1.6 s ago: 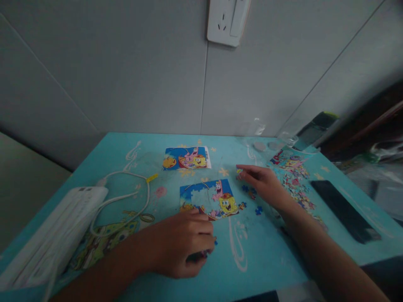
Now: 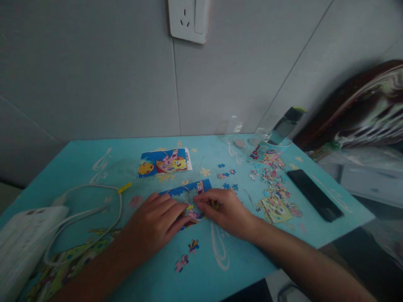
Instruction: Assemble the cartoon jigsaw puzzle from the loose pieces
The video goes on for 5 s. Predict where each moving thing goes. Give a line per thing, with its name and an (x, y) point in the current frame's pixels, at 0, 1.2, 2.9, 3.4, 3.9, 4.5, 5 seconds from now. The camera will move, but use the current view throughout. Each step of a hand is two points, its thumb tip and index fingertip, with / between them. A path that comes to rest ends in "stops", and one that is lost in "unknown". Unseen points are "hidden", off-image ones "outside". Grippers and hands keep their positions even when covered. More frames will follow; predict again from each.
right hand: (201, 206)/(193, 203) (306, 192)/(311, 178) (195, 219)/(188, 201) (196, 218)/(191, 205) (212, 193)/(208, 183) (200, 218)/(191, 206) (200, 214)/(192, 204)

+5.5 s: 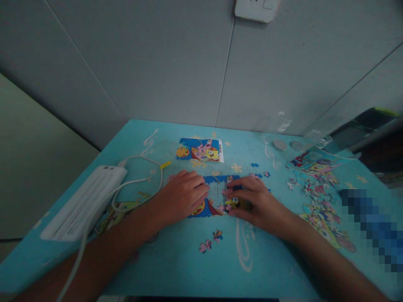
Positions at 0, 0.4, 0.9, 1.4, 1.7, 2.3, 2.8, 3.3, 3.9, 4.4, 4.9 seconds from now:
yellow and pink jigsaw piece: (227, 202) (226, 201) (226, 202) (224, 203) (225, 204) (220, 202) (217, 207) (221, 206) (220, 206) (220, 210) (220, 210)
left hand: (206, 195)/(206, 193) (207, 196)/(207, 195) (207, 197)/(206, 196) (206, 197)/(209, 196) (205, 200)/(208, 197) (217, 214)/(216, 208) (214, 209)/(209, 212) (215, 206)/(214, 210) (218, 207)/(217, 210) (217, 208)/(214, 212) (217, 215)/(212, 217)
right hand: (231, 213)/(226, 199) (231, 210)/(227, 195) (229, 211)/(223, 198) (229, 212)/(225, 200) (229, 211)/(225, 203) (226, 205)/(224, 203) (224, 212)/(222, 209) (226, 211)/(225, 212) (226, 209)/(223, 213) (222, 220)/(225, 224) (228, 212)/(225, 215)

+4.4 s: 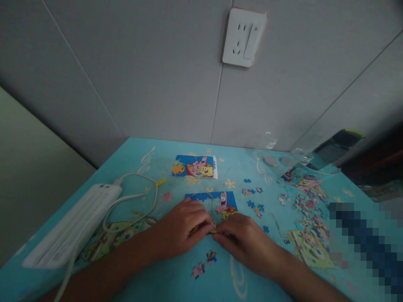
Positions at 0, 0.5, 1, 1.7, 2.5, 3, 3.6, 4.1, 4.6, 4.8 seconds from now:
yellow and pink jigsaw piece: (213, 228) (213, 228) (213, 224) (215, 221) (218, 210) stops
left hand: (210, 226)/(208, 230) (211, 234)/(206, 236) (210, 224)/(207, 233) (214, 223)/(209, 241) (187, 188)/(183, 198) (191, 192)/(187, 200) (192, 194)/(189, 202) stops
right hand: (215, 239)/(218, 244) (221, 230)/(218, 233) (221, 229)/(216, 226) (219, 235)/(215, 216) (226, 216)/(221, 202) (225, 217)/(217, 206) (227, 214)/(215, 206) (227, 215)/(216, 208) (234, 206)/(224, 198) (231, 209)/(222, 202)

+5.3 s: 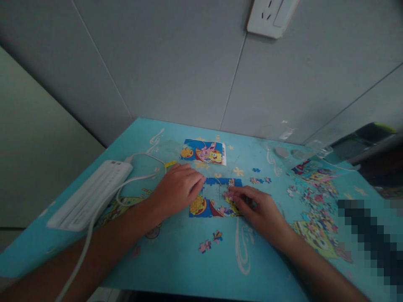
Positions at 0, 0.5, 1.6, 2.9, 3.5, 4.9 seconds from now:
multicolored jigsaw piece: (217, 236) (217, 236) (217, 236) (217, 236) (219, 235) (227, 235)
left hand: (204, 181)/(200, 186) (205, 182)/(199, 188) (220, 222)/(225, 212) (209, 193)/(212, 188) (209, 196)/(211, 186) (208, 216)/(212, 185)
right hand: (236, 198)/(228, 193) (238, 196)/(229, 198) (235, 196)/(229, 196) (230, 217)/(224, 213) (224, 241)/(222, 239) (228, 237)/(226, 237)

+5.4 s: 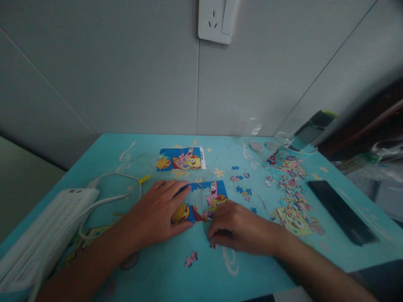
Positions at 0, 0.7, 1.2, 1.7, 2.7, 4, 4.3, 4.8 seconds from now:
pink and blue jigsaw piece: (246, 197) (247, 190) (244, 196) (223, 198) (208, 201) stops
left hand: (190, 223)/(194, 189) (191, 222)/(195, 189) (192, 222)/(197, 192) (192, 219)/(199, 192) (209, 219)/(206, 211) (201, 205)/(206, 204) (199, 207)/(204, 202) (201, 211)/(204, 207)
right hand: (213, 244)/(211, 247) (247, 197)/(246, 192) (248, 202)/(245, 198) (230, 200)/(225, 200) (211, 202)/(210, 200) (212, 205)/(207, 204) stops

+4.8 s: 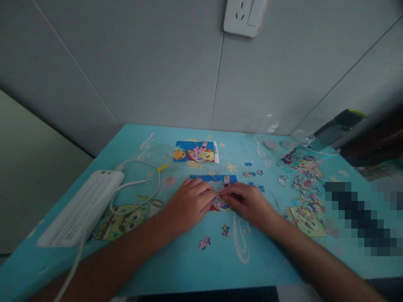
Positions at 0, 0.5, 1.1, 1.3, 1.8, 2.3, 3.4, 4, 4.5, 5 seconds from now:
left hand: (215, 201)/(218, 198) (217, 207)/(220, 204) (217, 205)/(220, 202) (216, 205)/(220, 201) (217, 203)/(219, 192) (218, 202)/(221, 190) (215, 203)/(215, 197) (215, 199)/(214, 194) (216, 191)/(217, 186) (219, 190)/(218, 184)
right hand: (226, 197)/(220, 196) (230, 192)/(224, 194) (225, 199)/(218, 197) (224, 199)/(219, 198) (225, 195)/(224, 195) (224, 198)/(222, 191) (239, 181)/(233, 180) (239, 183)/(232, 184) (240, 184)/(234, 185) (246, 182)/(239, 181)

